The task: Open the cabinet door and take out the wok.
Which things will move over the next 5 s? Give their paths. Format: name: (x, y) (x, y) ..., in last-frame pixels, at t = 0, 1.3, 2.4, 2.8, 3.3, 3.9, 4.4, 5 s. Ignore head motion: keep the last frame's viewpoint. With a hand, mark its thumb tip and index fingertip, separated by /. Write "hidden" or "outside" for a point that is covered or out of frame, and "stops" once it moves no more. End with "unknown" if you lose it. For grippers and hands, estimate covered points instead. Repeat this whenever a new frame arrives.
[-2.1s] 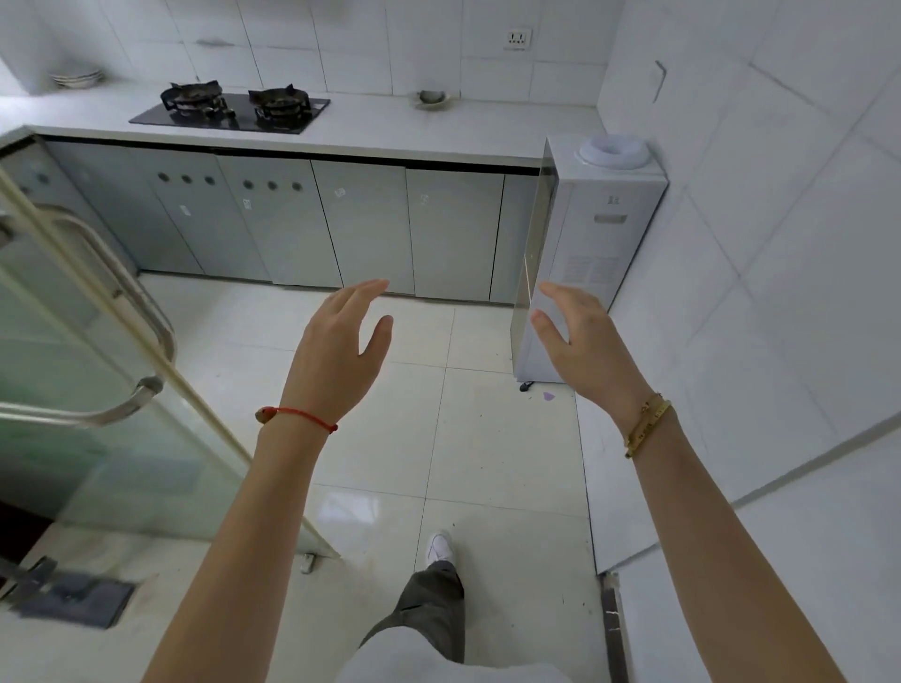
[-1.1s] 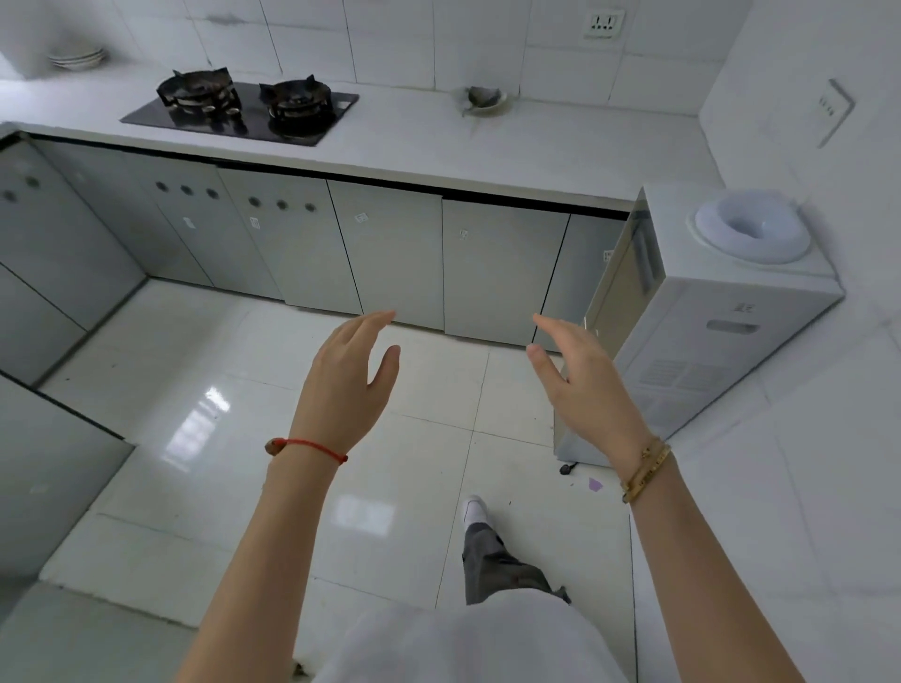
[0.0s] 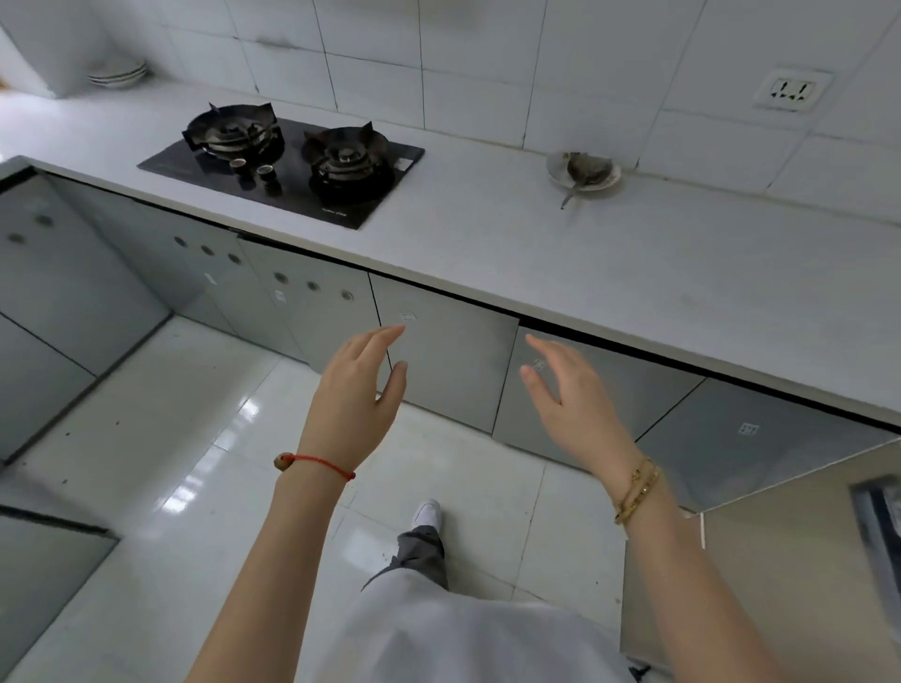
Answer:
gray cabinet door with black frame: (591, 399) (591, 399) (591, 399) (591, 399) (595, 396) (594, 402) (596, 429) (646, 476)
left hand: (400, 365)/(400, 329) (409, 287)/(426, 270) (470, 371)/(482, 358) (486, 369)/(496, 355) (503, 370)/(511, 349) (501, 369)/(512, 358) (511, 416)/(503, 411) (555, 511)/(557, 501)
right hand: (526, 366)/(528, 338) (480, 316)/(499, 306) (501, 368)/(506, 364) (519, 348)/(518, 346) (529, 327)/(524, 329) (521, 329)/(518, 339) (525, 380)/(521, 387) (578, 479)/(591, 486)

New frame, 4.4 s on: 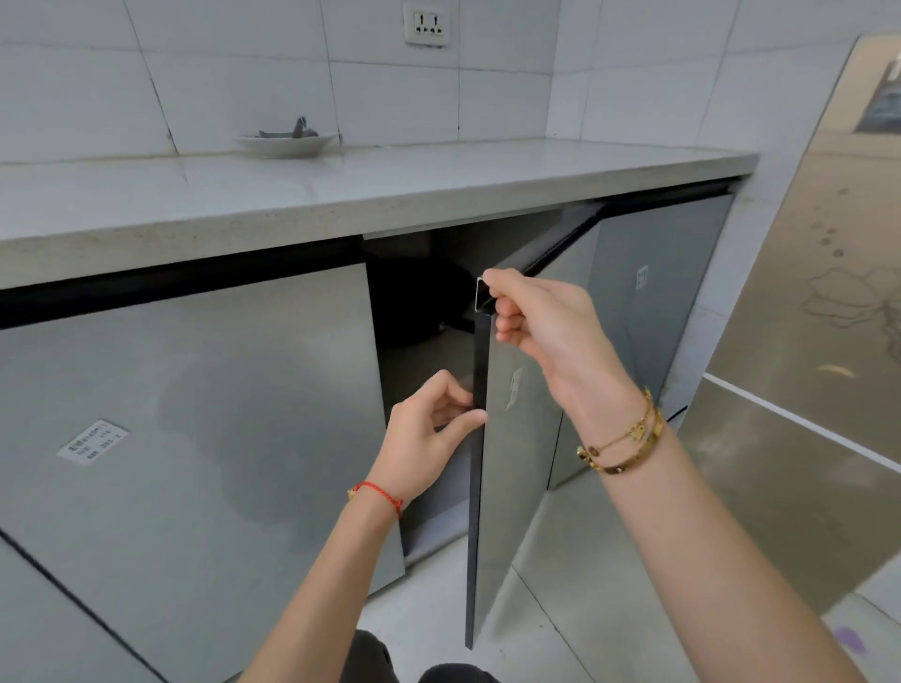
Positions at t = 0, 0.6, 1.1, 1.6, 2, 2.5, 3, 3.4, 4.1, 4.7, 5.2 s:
gray cabinet door with black frame: (529, 408) (621, 414) (650, 413) (661, 402) (656, 402) (672, 418) (707, 401) stops
black wok: (417, 299) (417, 299) (417, 299) (417, 299) (417, 299) (417, 299) (417, 299) (417, 299) (403, 291) (418, 304) (468, 285)
left hand: (481, 415)/(465, 414) (721, 463)/(704, 443) (860, 466)/(853, 410) (877, 462)/(860, 393) (866, 462)/(848, 392) (685, 416)/(681, 382) (483, 361)/(476, 359) (462, 324)/(457, 334) (464, 325)/(477, 326) (494, 359)/(503, 361) (547, 366)/(563, 366)
right hand: (485, 275)/(485, 300) (777, 289)/(784, 297) outside outside outside (832, 296)/(833, 265) (536, 326)/(538, 316) (478, 322)/(488, 309) (466, 342)/(469, 348) (489, 377)/(498, 385) (540, 391)/(545, 402)

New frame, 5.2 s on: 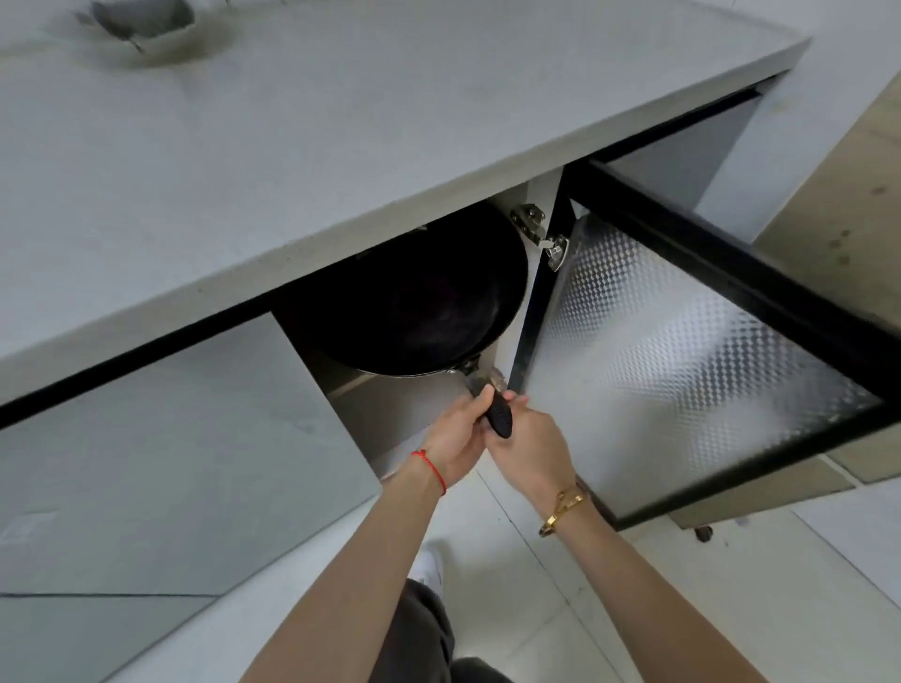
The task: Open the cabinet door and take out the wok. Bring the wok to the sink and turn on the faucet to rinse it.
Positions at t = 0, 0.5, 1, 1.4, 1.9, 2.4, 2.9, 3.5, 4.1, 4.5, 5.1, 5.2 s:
black wok: (411, 289) (497, 360) (631, 455) hidden hidden hidden hidden hidden hidden hidden hidden hidden
left hand: (496, 389)/(511, 395) (622, 561)/(700, 607) outside unknown
right hand: (488, 416)/(493, 421) (620, 620)/(625, 628) outside unknown

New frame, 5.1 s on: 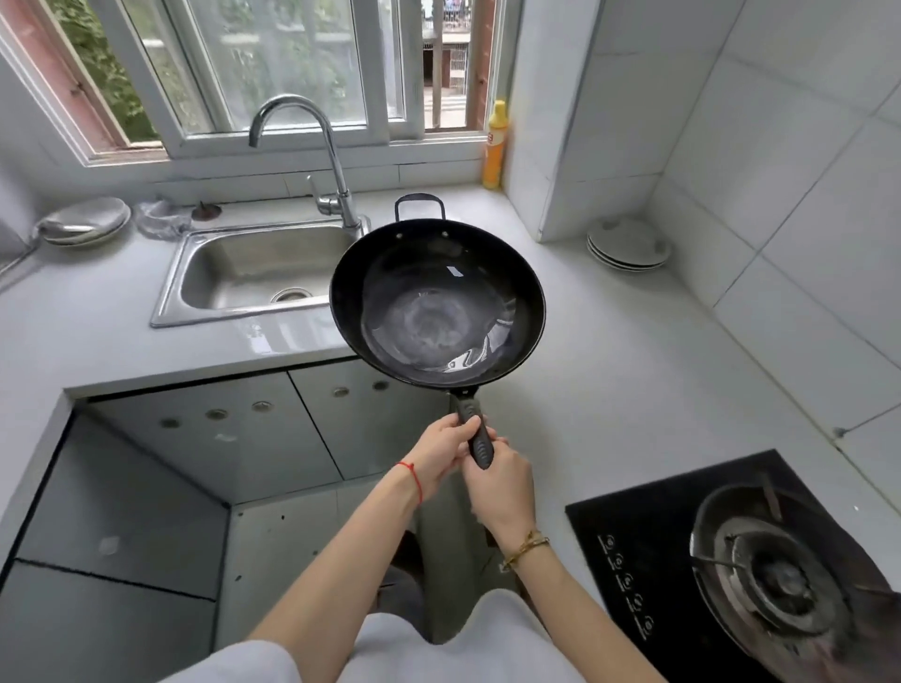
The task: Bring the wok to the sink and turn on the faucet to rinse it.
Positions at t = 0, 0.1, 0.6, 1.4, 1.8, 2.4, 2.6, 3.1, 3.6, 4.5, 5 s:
black wok: (438, 303) (435, 279) (420, 199) (433, 199) (436, 202) (434, 204) (433, 203) (433, 200) (436, 204) (435, 206) (428, 211)
left hand: (478, 422)/(487, 422) (472, 389)/(479, 391) (441, 283)/(448, 288) (453, 270)/(460, 273) (452, 272)/(461, 277) (452, 274)/(460, 280) (450, 275)/(454, 284) (436, 283)/(438, 289) (445, 273)/(449, 287) (454, 273)/(457, 281) (445, 281)/(450, 290)
right hand: (465, 445)/(469, 445) (459, 410)/(461, 411) (429, 291)/(433, 299) (442, 274)/(448, 284) (442, 278)/(448, 287) (440, 286)/(448, 295) (438, 283)/(446, 294) (440, 280)/(456, 291) (438, 281)/(452, 295) (440, 282)/(441, 295) (433, 292)/(435, 307)

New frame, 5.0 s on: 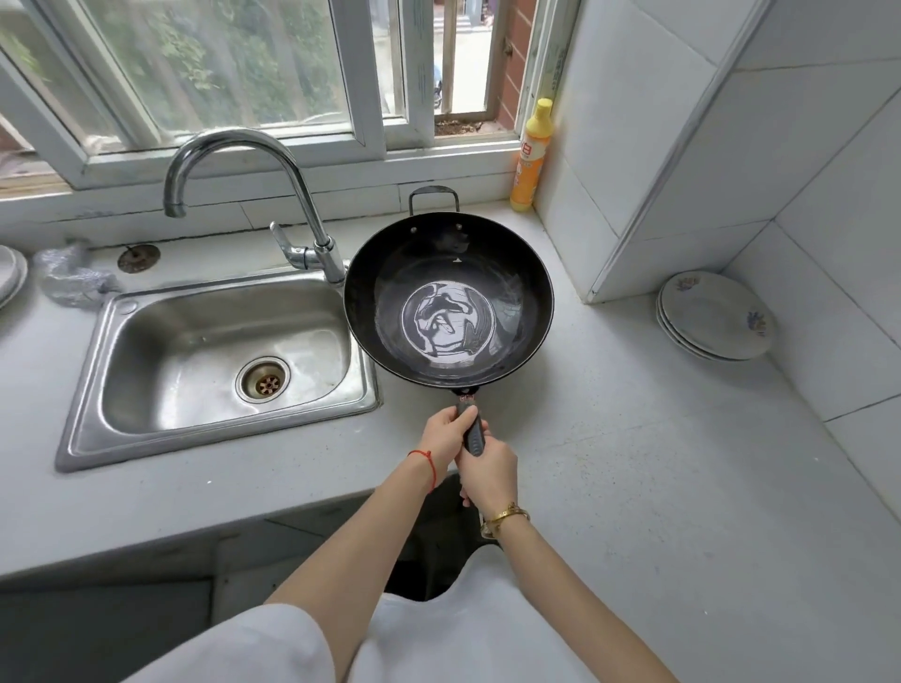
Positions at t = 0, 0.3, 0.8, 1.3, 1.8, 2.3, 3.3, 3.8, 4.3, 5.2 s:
black wok: (449, 300) (424, 315) (330, 368) (203, 393) (144, 353) (172, 332) (183, 338) (189, 333) (194, 333) (185, 335)
chrome faucet lever: (290, 251) (290, 251) (290, 251) (290, 251) (290, 251) (290, 251) (290, 251) (281, 247) (275, 237) (240, 250)
left hand: (474, 409)/(479, 415) (453, 433)/(462, 441) (367, 495)/(381, 493) (252, 519)/(264, 526) (202, 463)/(215, 469) (217, 437)/(228, 441) (225, 444)/(238, 447) stops
right hand: (458, 434)/(459, 451) (436, 464)/(435, 483) (347, 530)/(344, 547) (218, 564)/(220, 583) (170, 501)/(170, 516) (191, 469)/(193, 479) (247, 386)/(264, 410) (276, 262)/(283, 241) (266, 250)/(278, 227) (266, 282)/(267, 272)

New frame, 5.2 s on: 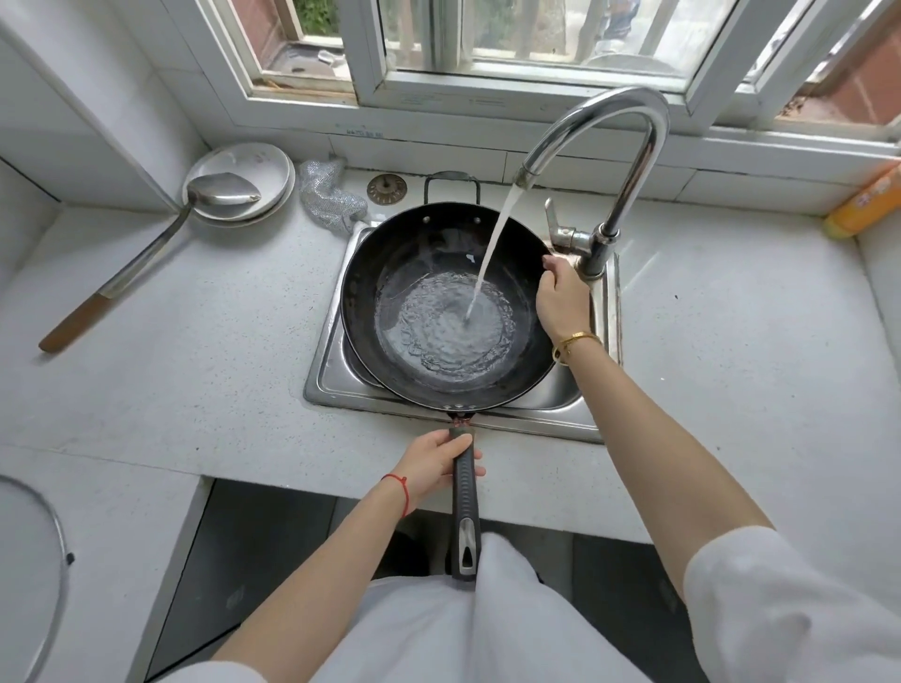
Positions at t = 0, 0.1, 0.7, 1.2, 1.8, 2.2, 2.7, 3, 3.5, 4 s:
black wok: (450, 307) (451, 308) (445, 308) (442, 311) (451, 320) (458, 311) (452, 327) (458, 318) (442, 300) (450, 309)
left hand: (468, 437)/(473, 442) (467, 439)/(474, 444) (473, 441)/(467, 449) (468, 439)/(482, 456) (462, 442)/(472, 457) (472, 452)/(477, 462) (466, 447)/(475, 462) (474, 450)/(482, 463) (466, 428)/(468, 447) (469, 438)/(476, 452)
right hand: (552, 273)/(547, 257) (550, 299)/(535, 297) (469, 442)/(464, 472) (440, 473)/(442, 493) (436, 480)/(436, 493) (440, 482)/(438, 503) (437, 486)/(436, 495) (443, 485)/(440, 501) (434, 465)/(434, 484) (439, 471)/(437, 486)

